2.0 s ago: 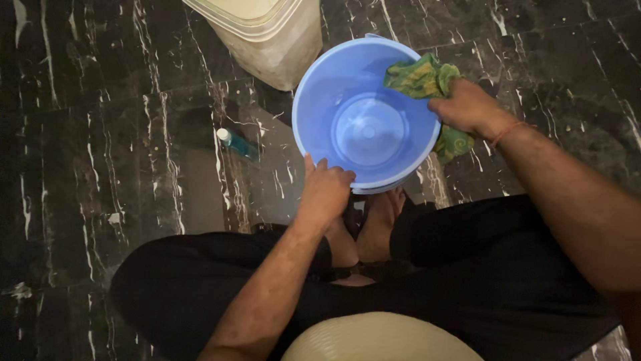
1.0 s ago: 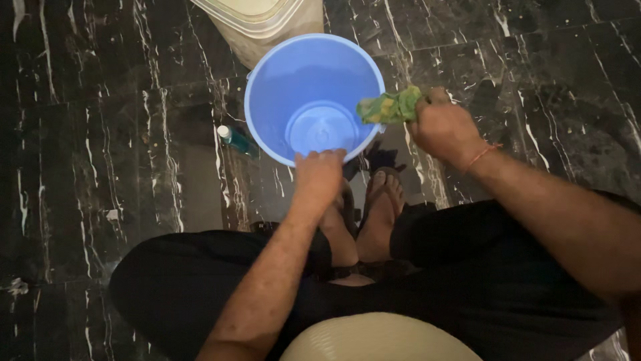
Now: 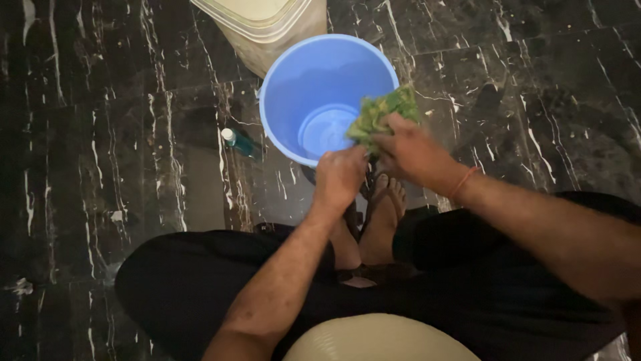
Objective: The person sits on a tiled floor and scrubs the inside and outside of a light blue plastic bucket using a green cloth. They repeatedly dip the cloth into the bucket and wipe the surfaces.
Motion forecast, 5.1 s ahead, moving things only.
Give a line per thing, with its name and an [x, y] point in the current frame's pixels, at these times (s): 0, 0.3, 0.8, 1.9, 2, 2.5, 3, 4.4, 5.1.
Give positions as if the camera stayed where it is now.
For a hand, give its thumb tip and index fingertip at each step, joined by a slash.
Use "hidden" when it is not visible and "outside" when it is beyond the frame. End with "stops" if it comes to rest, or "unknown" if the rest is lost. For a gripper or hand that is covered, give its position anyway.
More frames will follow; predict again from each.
light blue plastic bucket: [329, 102] [340, 100] [343, 100] [346, 104] [343, 105] [331, 106] [356, 117] [367, 112] [368, 111]
green and yellow cloth: [383, 114] [404, 98] [391, 116] [395, 122] [411, 100] [386, 119] [375, 100] [413, 63] [417, 65]
left hand: [364, 156]/[363, 158] [339, 158]/[343, 153] [354, 172]/[356, 146] [377, 171]/[365, 169] [375, 175]/[364, 170] [356, 168]/[360, 167] [371, 159]/[368, 156] [345, 141]/[347, 145] [338, 140]/[344, 138]
right hand: [385, 155]/[372, 137] [410, 123]/[403, 109] [402, 128]/[393, 112] [402, 127]/[404, 108] [411, 114]/[423, 99] [383, 143]/[390, 127] [384, 127]/[391, 111] [425, 86]/[433, 68] [421, 86]/[430, 62]

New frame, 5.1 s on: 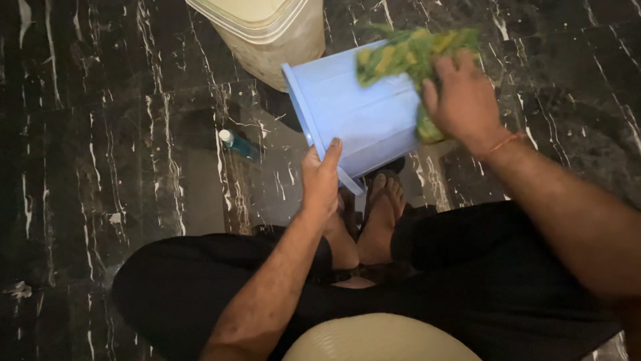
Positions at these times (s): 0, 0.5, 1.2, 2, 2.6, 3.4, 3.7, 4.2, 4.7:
light blue plastic bucket: [367, 110] [374, 114] [371, 114] [365, 110] [360, 102] [361, 111] [374, 106] [365, 108] [342, 107]
green and yellow cloth: [417, 62] [381, 89] [389, 80] [403, 58] [405, 45] [386, 45] [442, 41] [402, 31] [423, 64]
left hand: [335, 142]/[341, 139] [332, 141]/[341, 130] [306, 139]/[334, 128] [323, 142]/[337, 133] [369, 165]/[359, 163] [383, 186]/[391, 171] [392, 192]/[399, 176] [386, 191]/[400, 170] [377, 179]/[378, 171]
right hand: [421, 84]/[430, 59] [387, 128]/[379, 104] [391, 118]/[384, 97] [409, 97]/[408, 73] [418, 84]/[418, 57] [410, 101]/[411, 75] [464, 48]/[471, 37] [436, 72]/[433, 56] [417, 92]/[424, 100]

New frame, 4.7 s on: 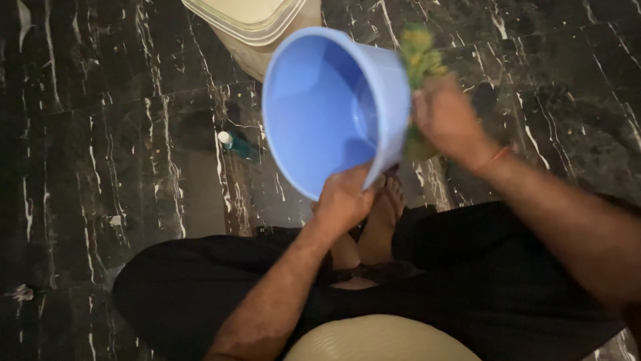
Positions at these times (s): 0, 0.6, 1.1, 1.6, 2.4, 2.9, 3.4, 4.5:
light blue plastic bucket: [340, 110] [350, 97] [330, 105] [346, 106] [346, 101] [351, 101] [346, 102] [342, 104]
green and yellow cloth: [422, 68] [448, 56] [371, 128] [404, 111] [413, 102] [412, 105] [404, 108] [394, 125]
left hand: [375, 182]/[376, 174] [378, 181]/[387, 161] [345, 172]/[355, 166] [342, 166]/[353, 161] [332, 160]/[336, 151] [336, 161]/[339, 153] [332, 159]/[334, 154] [328, 165]/[331, 157]
right hand: [416, 95]/[422, 104] [460, 52]/[459, 36] [372, 167]/[361, 156] [396, 140]/[385, 134] [423, 126]/[419, 116] [429, 125]/[415, 107] [422, 120]/[412, 102] [408, 135]/[404, 126]

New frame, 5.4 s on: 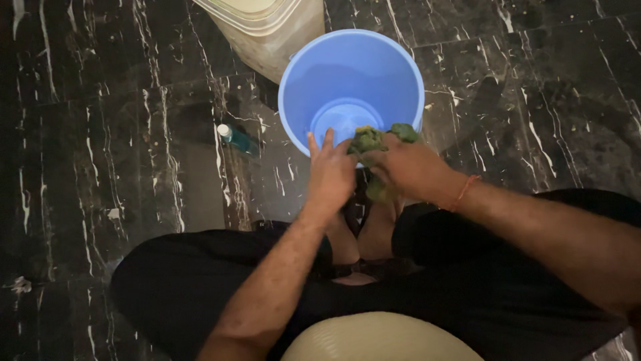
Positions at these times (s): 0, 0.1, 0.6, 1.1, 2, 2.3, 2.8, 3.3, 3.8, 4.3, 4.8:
light blue plastic bucket: [351, 98] [353, 99] [350, 101] [353, 101] [354, 101] [359, 102] [362, 106] [357, 102] [364, 105] [367, 105] [363, 109]
green and yellow cloth: [377, 146] [380, 144] [374, 148] [400, 124] [410, 114] [394, 131] [414, 97] [419, 106] [390, 136] [379, 151] [393, 142]
left hand: [351, 164]/[356, 160] [348, 164]/[353, 163] [349, 162]/[349, 166] [353, 167]/[354, 165] [352, 166]/[358, 163] [348, 168]/[361, 155] [347, 172]/[355, 161] [342, 164]/[340, 160] [346, 165]/[348, 163] [355, 169]/[356, 170] [355, 172]/[359, 167]
right hand: [378, 174]/[368, 161] [386, 159]/[376, 147] [376, 174]/[366, 161] [391, 149]/[382, 138] [415, 116]/[409, 103] [386, 156]/[375, 151] [419, 111]/[416, 106] [427, 111]/[425, 99] [404, 137]/[393, 122] [387, 169]/[379, 161] [392, 167]/[384, 158]

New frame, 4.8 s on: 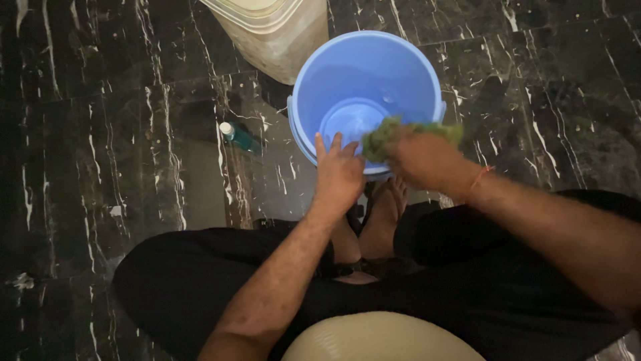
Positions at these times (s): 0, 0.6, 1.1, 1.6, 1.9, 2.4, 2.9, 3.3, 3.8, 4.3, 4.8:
light blue plastic bucket: [367, 103] [362, 112] [372, 119] [383, 132] [384, 132] [390, 135] [391, 137] [388, 130] [386, 126] [383, 128] [392, 129]
green and yellow cloth: [397, 137] [418, 114] [420, 90] [392, 63] [308, 123] [377, 159] [373, 143] [338, 118] [375, 84] [362, 91] [369, 99]
left hand: [357, 167]/[360, 162] [361, 183]/[362, 182] [370, 192]/[370, 194] [386, 202]/[382, 203] [387, 201]/[383, 200] [390, 205]/[385, 199] [389, 229]/[391, 188] [396, 208]/[388, 195] [392, 211]/[385, 189] [393, 212]/[383, 192] [391, 204]/[388, 190]
right hand: [395, 163]/[387, 154] [411, 143]/[409, 139] [434, 101]/[434, 88] [372, 84]/[374, 60] [320, 162]/[320, 153] [397, 160]/[398, 149] [367, 154]/[366, 145] [346, 97]/[335, 100] [394, 71]/[372, 67] [377, 74]/[356, 75] [388, 89]/[360, 86]

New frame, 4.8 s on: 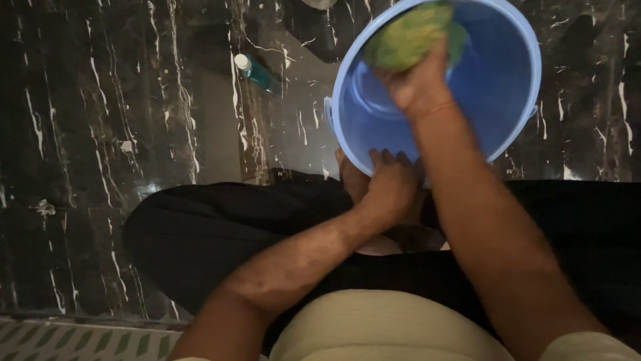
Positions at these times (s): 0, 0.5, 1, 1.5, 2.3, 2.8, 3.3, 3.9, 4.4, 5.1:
light blue plastic bucket: [435, 85] [438, 92] [433, 88] [442, 103] [440, 104] [447, 103] [443, 103] [449, 109] [442, 110] [443, 110]
green and yellow cloth: [411, 38] [386, 57] [373, 63] [364, 117] [424, 87] [401, 110] [378, 134] [393, 126] [459, 97] [450, 102]
left hand: [417, 179]/[415, 161] [416, 184]/[413, 164] [420, 189]/[414, 163] [410, 187]/[409, 174] [410, 187]/[407, 177] [406, 191]/[402, 181] [399, 192]/[398, 185] [398, 195]/[396, 191] [393, 195]/[391, 188] [394, 191]/[393, 190]
right hand: [439, 28]/[401, 18] [414, 33]/[389, 31] [361, 75]/[360, 74] [359, 81]/[359, 85] [417, 90]/[428, 72] [385, 50]/[372, 49] [365, 124]/[365, 112] [403, 153]/[392, 142] [481, 135]/[474, 118] [450, 133]/[442, 118]

